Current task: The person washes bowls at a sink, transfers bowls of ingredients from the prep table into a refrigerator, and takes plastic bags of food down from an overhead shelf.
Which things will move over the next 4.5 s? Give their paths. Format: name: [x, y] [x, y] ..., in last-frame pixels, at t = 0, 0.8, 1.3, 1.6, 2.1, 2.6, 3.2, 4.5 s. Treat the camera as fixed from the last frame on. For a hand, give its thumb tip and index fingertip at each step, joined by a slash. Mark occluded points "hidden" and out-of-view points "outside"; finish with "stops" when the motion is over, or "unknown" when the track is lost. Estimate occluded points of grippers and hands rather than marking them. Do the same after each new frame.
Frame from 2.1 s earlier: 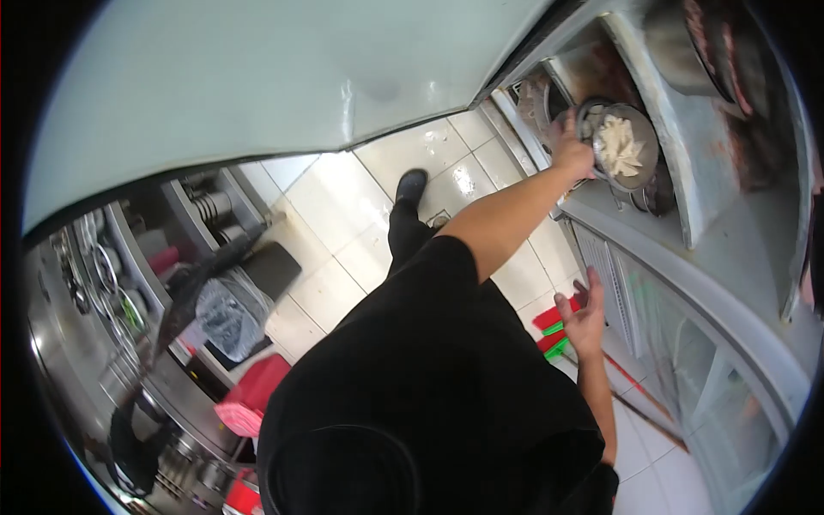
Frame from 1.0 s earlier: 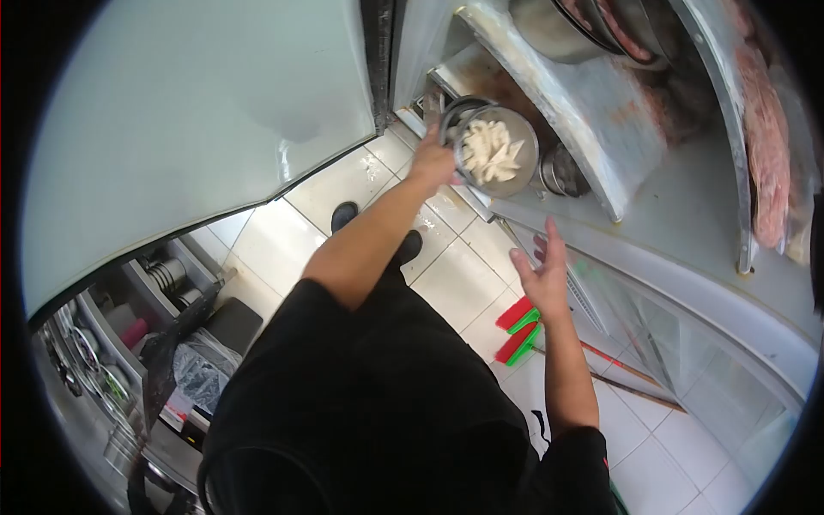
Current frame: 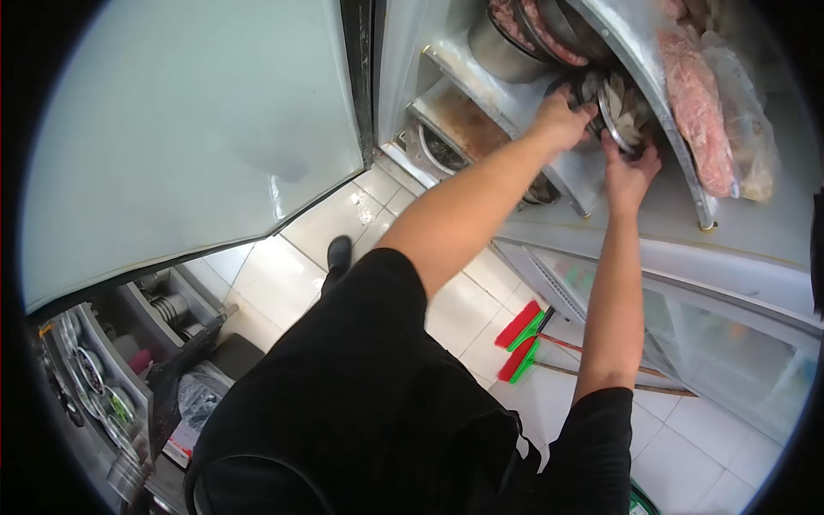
steel colander of raw shrimp: [440, 148] [451, 154] [419, 184] [441, 164] [479, 121] [471, 115] [469, 113] hidden
left hand: [587, 113]/[569, 90] [437, 151]/[431, 156] [388, 200]/[390, 204] [404, 188]/[405, 186] [455, 131]/[445, 133] [446, 138]/[448, 141] [300, 286]/[288, 284] [44, 238]/[46, 228]
right hand: [604, 137]/[650, 133] [511, 210]/[527, 193] [497, 222]/[503, 219] [505, 211]/[499, 211] [505, 215]/[500, 216] [485, 224]/[480, 229] [427, 266]/[434, 272] [139, 191]/[151, 167]

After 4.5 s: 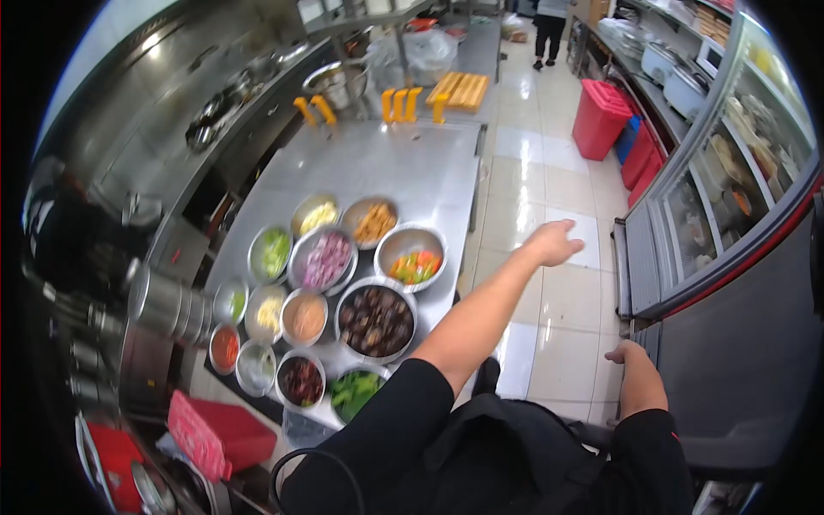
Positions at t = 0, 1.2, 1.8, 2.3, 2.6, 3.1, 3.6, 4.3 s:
steel bowl of raw red meat: hidden [454, 35] [454, 35] [454, 34] [467, 42] [515, 65] [559, 111] [603, 198]
steel bowl with brown sauce: hidden hidden [430, 26] [430, 26] [429, 26] [448, 30] [472, 37] [425, 81]
left hand: [578, 242]/[566, 222] [496, 53]/[494, 60] [468, 38]/[465, 45] [457, 36]/[451, 39] [472, 45]/[467, 48] [528, 68]/[521, 73] [571, 114]/[568, 121] [611, 192]/[612, 206]
right hand: [605, 357]/[620, 355] [578, 96]/[587, 104] [494, 32]/[495, 31] [450, 25]/[448, 29] [434, 29]/[433, 33] [453, 30]/[453, 33] [474, 34]/[475, 36] [425, 70]/[424, 75]

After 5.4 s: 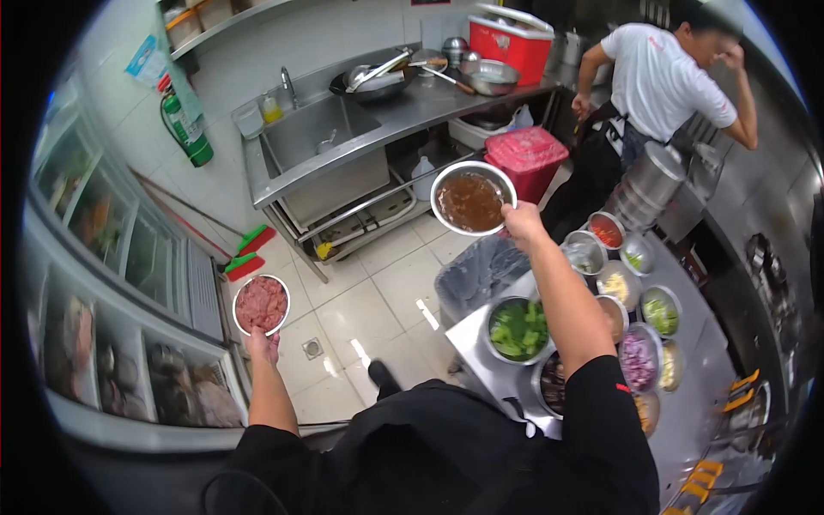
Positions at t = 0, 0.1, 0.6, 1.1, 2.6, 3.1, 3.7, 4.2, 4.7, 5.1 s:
steel bowl of raw red meat: [261, 305] [252, 289] [243, 195] [248, 147] [253, 135] [238, 158] [224, 184] [209, 225] [194, 331] [182, 363]
steel bowl with brown sauce: [472, 200] [461, 188] [486, 231] [523, 233] [345, 113] [328, 161] [331, 162] [331, 162] hidden hidden
chrome gooseneck faucet: [288, 88] [288, 88] [288, 88] [288, 88] [288, 88] [288, 88] [294, 79] [305, 76] hidden hidden
left hand: [261, 325]/[254, 314] [250, 308]/[245, 299] [237, 213]/[236, 207] [240, 159]/[243, 157] [247, 149]/[245, 147] [238, 169]/[232, 173] [231, 194]/[223, 199] [219, 239]/[213, 247] [211, 339]/[209, 347] [199, 367]/[199, 375]
right hand: [502, 207]/[498, 209] [489, 199]/[485, 202] [483, 251]/[483, 251] [506, 237]/[504, 233] [362, 114]/[364, 113] [336, 156]/[343, 155] [306, 88]/[303, 92] [311, 74]/[314, 77] [282, 136]/[297, 138] [261, 178]/[270, 163]

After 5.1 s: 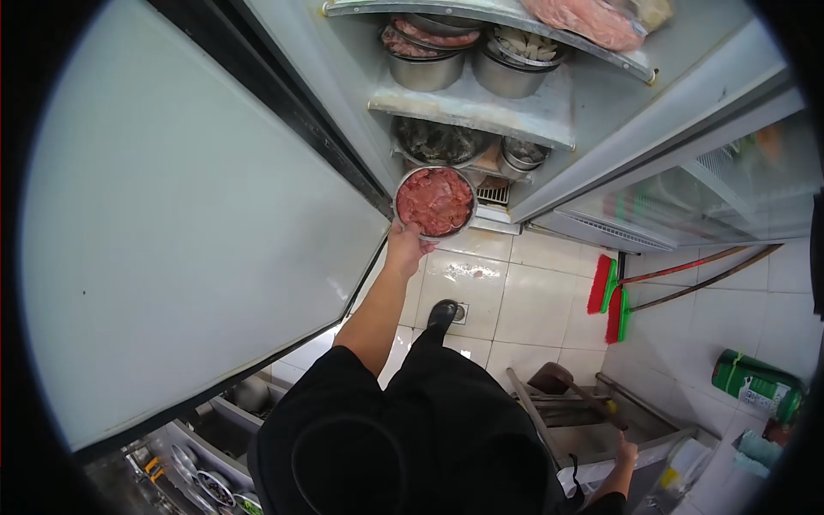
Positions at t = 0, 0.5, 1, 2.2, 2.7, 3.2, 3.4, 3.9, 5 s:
steel bowl of raw red meat: [434, 202] [454, 187] [465, 209] [528, 170] [529, 169] [533, 164] [523, 161] [460, 144] [456, 146]
left hand: [420, 227]/[415, 214] [429, 212]/[426, 200] [442, 228]/[439, 217] [517, 155]/[509, 153] [517, 156]/[508, 151] [510, 147]/[505, 143] [502, 147]/[496, 139] [443, 153]/[438, 143] [436, 167]/[441, 164]

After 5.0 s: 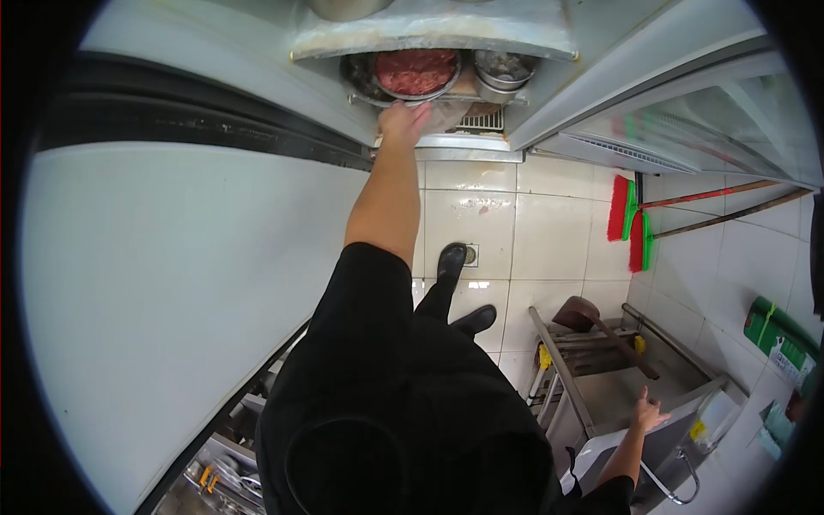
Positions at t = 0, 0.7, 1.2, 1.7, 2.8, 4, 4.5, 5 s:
steel bowl of raw red meat: [416, 72] [389, 97] [389, 97] [389, 97] hidden hidden hidden hidden
clear plastic bag of beige food pieces: hidden hidden hidden hidden hidden [117, 450] [126, 415] [128, 409]
left hand: [401, 102]/[408, 97] [369, 329]/[357, 327] [247, 458]/[245, 447] [157, 477]/[154, 471] unknown
right hand: [644, 389]/[652, 401] [621, 396]/[634, 386] [427, 390]/[423, 348] [258, 383]/[262, 357] [98, 424]/[95, 421] [113, 459]/[115, 463] [123, 418]/[123, 413] [123, 408]/[129, 413]

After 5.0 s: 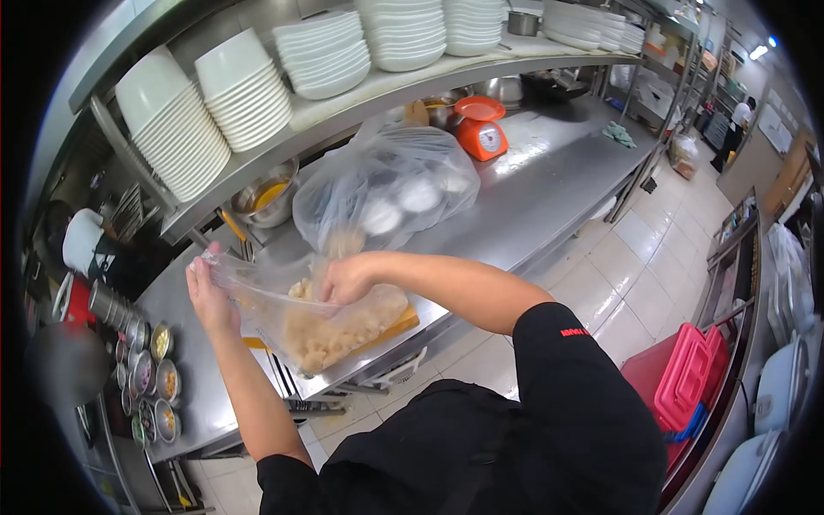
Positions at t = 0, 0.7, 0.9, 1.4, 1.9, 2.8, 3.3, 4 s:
clear plastic bag of beige food pieces: [328, 315] [326, 311] [333, 316] [345, 308] [336, 320] [332, 315] [327, 312] [344, 316]
left hand: [196, 257]/[206, 255] [231, 279]/[225, 265] [287, 286]/[251, 263] [283, 253]/[295, 260] [293, 285]/[290, 276] [289, 271]/[284, 267] [249, 286]/[268, 290] [300, 262]/[309, 270]
right hand: [330, 317]/[329, 294] [353, 203]/[352, 199] [320, 241]/[316, 219] [304, 261]/[300, 257] [313, 283]/[294, 262] [300, 261]/[297, 259] [302, 232]/[306, 240] [317, 267]/[311, 264]

